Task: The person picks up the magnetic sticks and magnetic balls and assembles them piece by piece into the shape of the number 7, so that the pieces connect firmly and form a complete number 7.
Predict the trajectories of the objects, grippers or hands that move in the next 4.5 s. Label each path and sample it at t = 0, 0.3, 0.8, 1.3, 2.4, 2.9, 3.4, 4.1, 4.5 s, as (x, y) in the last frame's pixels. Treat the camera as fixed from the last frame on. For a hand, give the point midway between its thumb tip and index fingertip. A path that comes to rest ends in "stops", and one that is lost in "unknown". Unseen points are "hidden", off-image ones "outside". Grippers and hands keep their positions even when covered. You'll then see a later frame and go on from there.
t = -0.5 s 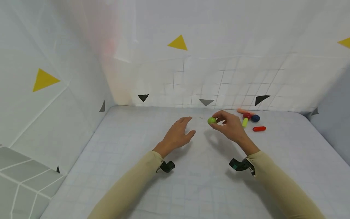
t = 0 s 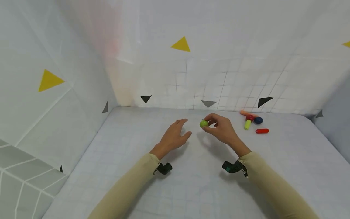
green magnetic ball: (203, 124) (198, 126) (189, 128) (185, 130) (183, 130) stops
left hand: (193, 126) (190, 125) (185, 127) (183, 129) stops
right hand: (207, 124) (202, 126) (193, 129) (190, 131) (204, 130) (214, 129) (223, 127) (235, 125) (244, 124)

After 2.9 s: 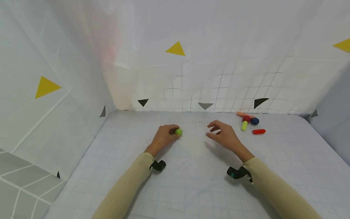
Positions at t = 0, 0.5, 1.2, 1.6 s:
right hand: (211, 131) (219, 129) (231, 127) (241, 126)

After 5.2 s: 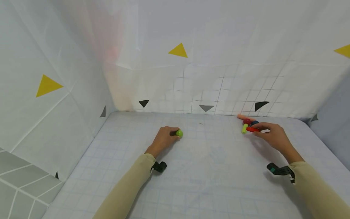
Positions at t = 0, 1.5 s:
red magnetic stick: (253, 130) (236, 128)
right hand: (257, 131) (240, 129)

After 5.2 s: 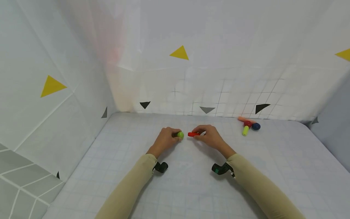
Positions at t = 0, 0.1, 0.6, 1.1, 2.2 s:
right hand: (197, 135) (196, 135) (194, 136) (193, 136) (203, 132)

